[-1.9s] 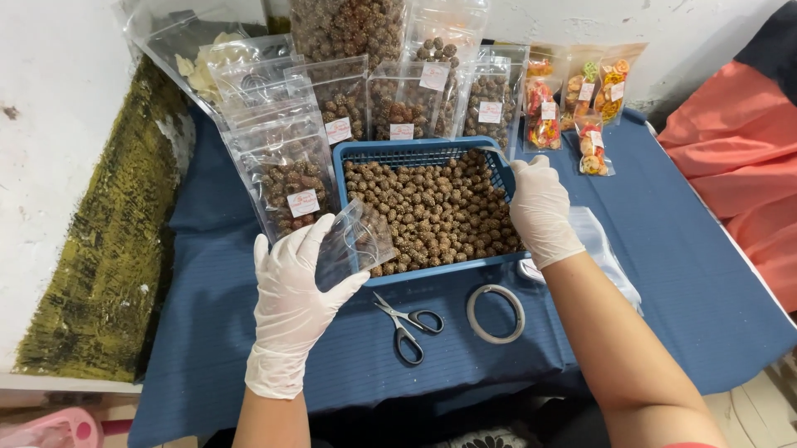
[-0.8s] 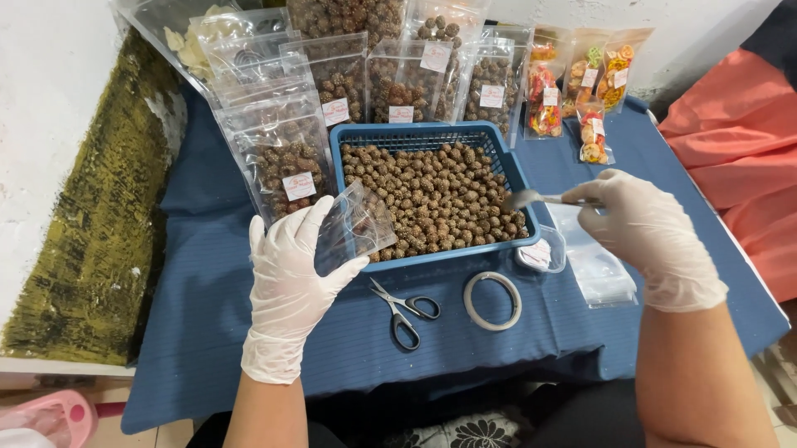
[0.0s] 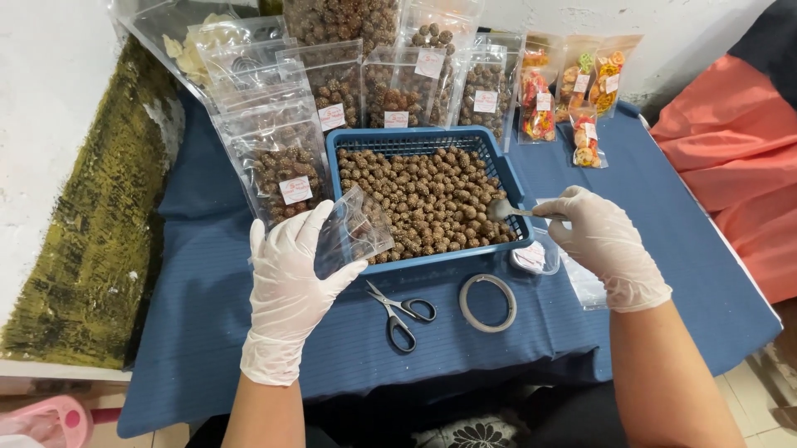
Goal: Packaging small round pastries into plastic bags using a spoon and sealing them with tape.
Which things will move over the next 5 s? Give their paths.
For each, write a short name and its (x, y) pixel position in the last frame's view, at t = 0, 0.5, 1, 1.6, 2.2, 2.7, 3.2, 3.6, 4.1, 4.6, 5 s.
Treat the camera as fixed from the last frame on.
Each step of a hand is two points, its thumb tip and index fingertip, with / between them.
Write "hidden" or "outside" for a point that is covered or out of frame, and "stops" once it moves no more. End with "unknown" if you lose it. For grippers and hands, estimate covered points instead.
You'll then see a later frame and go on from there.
metal spoon: (521, 212) (478, 181) (491, 176) (471, 198) (448, 187) (401, 198) (497, 188) (475, 189) (453, 194) (445, 189) (396, 219)
right hand: (558, 223)/(535, 217) (512, 196)/(498, 189) (527, 181)/(510, 176) (504, 200)/(491, 198) (490, 191)/(473, 185) (443, 190)/(424, 193) (533, 181)/(524, 187) (508, 183)/(495, 186) (487, 196)/(474, 194) (487, 192)/(472, 188) (430, 207)/(414, 209)

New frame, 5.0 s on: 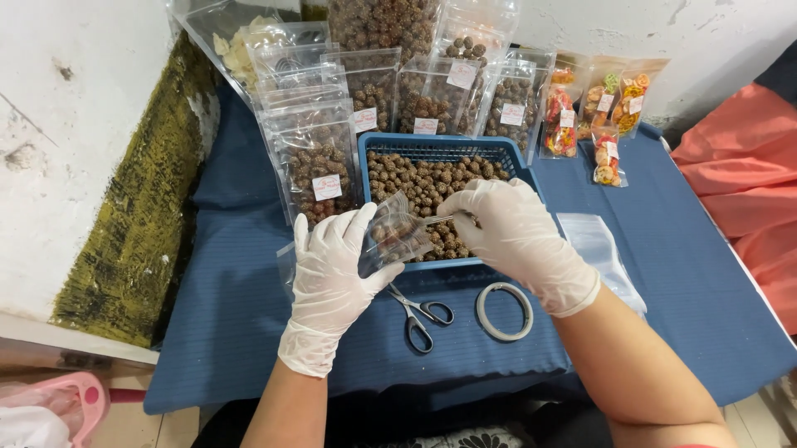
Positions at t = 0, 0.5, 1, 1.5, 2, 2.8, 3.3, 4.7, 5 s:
metal spoon: (426, 221) (484, 174) (483, 171) (483, 190) (493, 189) (480, 199) (465, 198) (481, 198) (479, 191)
left hand: (405, 268)/(372, 201) (394, 267)/(361, 200) stops
right hand: (460, 212)/(444, 213) (518, 180)/(507, 177) (513, 179)/(501, 176) (514, 194)/(503, 193) (524, 194)/(514, 195) (512, 202)/(500, 198) (509, 204)/(491, 199) (507, 202)/(501, 198) (508, 198)/(505, 191)

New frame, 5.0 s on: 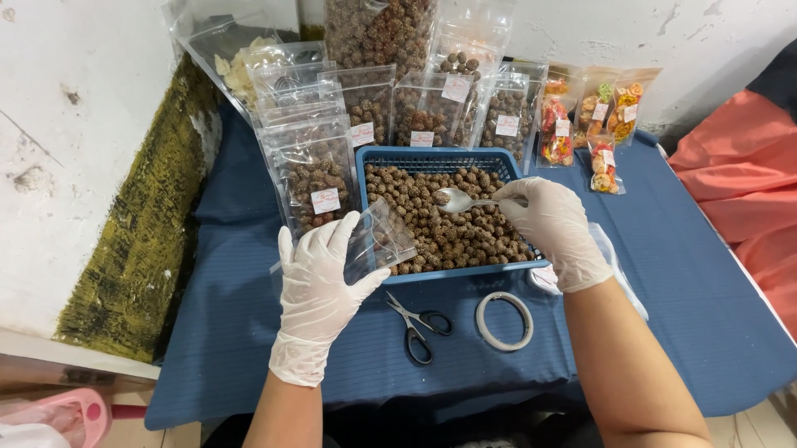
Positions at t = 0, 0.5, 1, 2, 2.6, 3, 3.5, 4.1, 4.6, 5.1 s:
metal spoon: (473, 202) (429, 214) (485, 199) (464, 205) (450, 189) (462, 183) (457, 202) (465, 205) (418, 221) (499, 221)
right hand: (502, 208)/(499, 201) (463, 212)/(457, 212) (509, 202)/(506, 202) (491, 209)/(489, 201) (481, 192)/(475, 191) (487, 189)/(481, 187) (482, 204)/(474, 202) (497, 210)/(492, 204) (454, 217)/(447, 218) (529, 221)/(529, 221)

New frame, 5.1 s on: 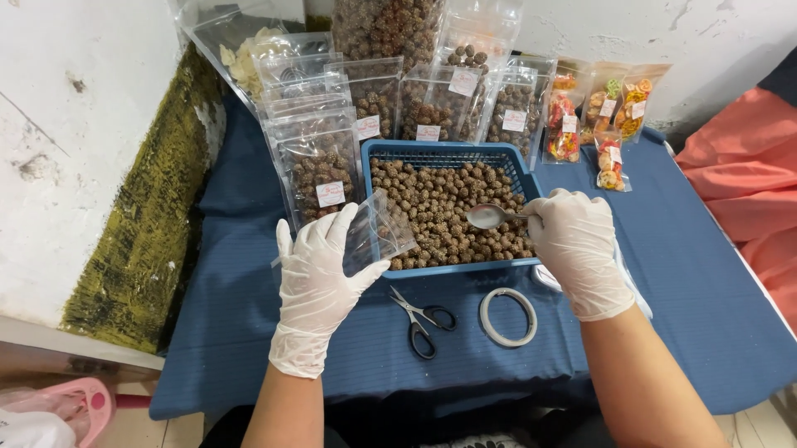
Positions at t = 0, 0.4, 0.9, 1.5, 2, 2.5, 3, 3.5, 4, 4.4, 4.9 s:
metal spoon: (504, 217) (502, 217) (480, 216) (422, 216) (478, 188) (451, 195) (471, 208) (431, 208) (472, 172) (470, 167) (470, 189)
right hand: (535, 217)/(535, 217) (530, 221)/(527, 221) (508, 222)/(506, 216) (458, 214)/(450, 214) (507, 191)/(501, 191) (475, 199)/(473, 195) (497, 212)/(494, 209) (466, 205)/(460, 203) (498, 179)/(493, 176) (500, 176)/(486, 171) (500, 191)/(490, 193)

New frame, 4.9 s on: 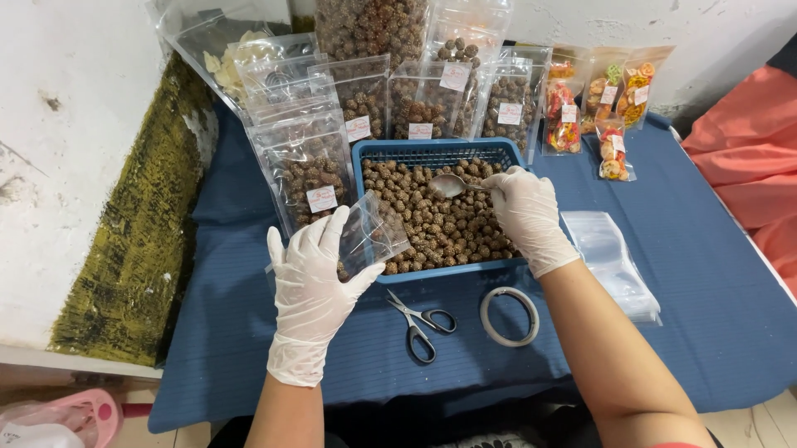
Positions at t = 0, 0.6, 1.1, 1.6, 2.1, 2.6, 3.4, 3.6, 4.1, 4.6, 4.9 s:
metal spoon: (466, 187) (465, 190) (447, 196) (457, 202) (429, 211) (426, 197) (461, 168) (450, 172) (450, 187) (439, 188) (446, 199)
right hand: (496, 187)/(487, 190) (496, 191)/(486, 192) (474, 197)/(465, 195) (490, 203)/(478, 199) (469, 210)/(456, 205) (465, 198)/(453, 198) (486, 179)/(478, 177) (475, 180)/(468, 178) (477, 191)/(471, 187) (466, 192)/(459, 189) (475, 205)/(467, 201)

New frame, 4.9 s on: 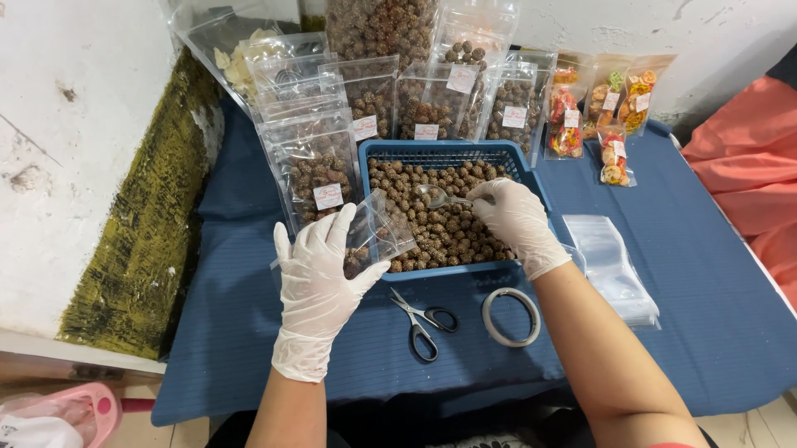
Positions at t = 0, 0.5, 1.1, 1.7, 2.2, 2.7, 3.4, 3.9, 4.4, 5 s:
metal spoon: (451, 199) (449, 195) (445, 185) (449, 265) (438, 256) (461, 225) (488, 198) (474, 208) (463, 214) (475, 198)
right hand: (479, 206)/(472, 202) (486, 204)/(477, 195) (483, 192)/(472, 191) (475, 257)/(472, 250) (457, 251)/(458, 244) (481, 226)/(483, 221) (513, 203)/(512, 200) (496, 213)/(495, 207) (502, 236)/(490, 217) (527, 186)/(518, 187)

